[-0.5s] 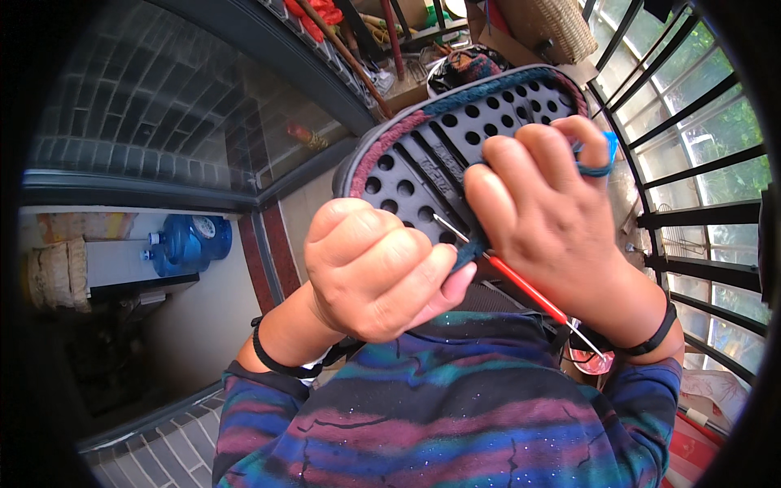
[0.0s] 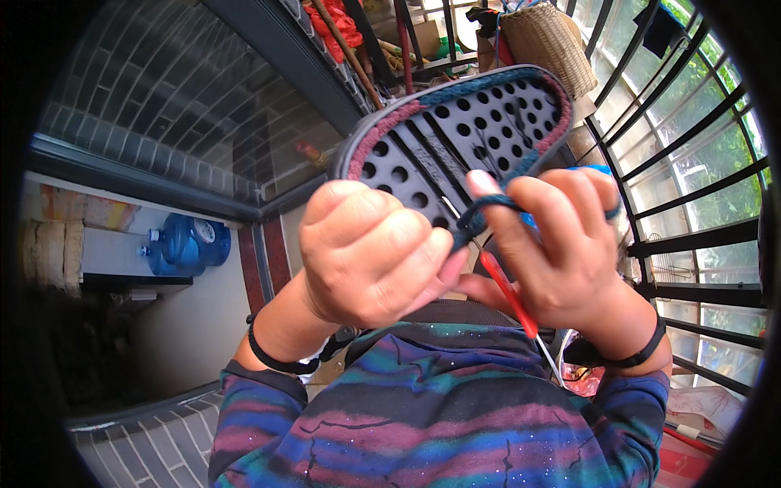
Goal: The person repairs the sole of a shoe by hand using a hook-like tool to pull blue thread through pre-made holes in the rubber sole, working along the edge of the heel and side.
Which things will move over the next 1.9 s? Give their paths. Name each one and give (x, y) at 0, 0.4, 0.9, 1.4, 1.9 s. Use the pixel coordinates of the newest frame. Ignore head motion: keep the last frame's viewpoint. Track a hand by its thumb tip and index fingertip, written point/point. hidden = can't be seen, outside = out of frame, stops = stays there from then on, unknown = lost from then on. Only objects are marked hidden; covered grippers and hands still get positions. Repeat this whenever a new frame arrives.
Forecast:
black rubber shoe sole: (449, 152) (443, 226) (447, 285) (454, 268) (477, 205)
red-handled hook tool: (510, 296) (549, 312) (554, 291) (510, 319) (508, 312)
blue thread: (488, 205) (491, 275) (481, 277) (491, 276) (454, 200)
left hand: (449, 245)/(437, 236) (408, 285)/(395, 261) (403, 302)/(393, 272) (409, 295)/(400, 265) (448, 270)/(436, 260)
right hand: (477, 265)/(489, 197) (523, 325)/(505, 293) (531, 314)/(501, 288) (496, 316)/(507, 288) (471, 280)/(462, 217)

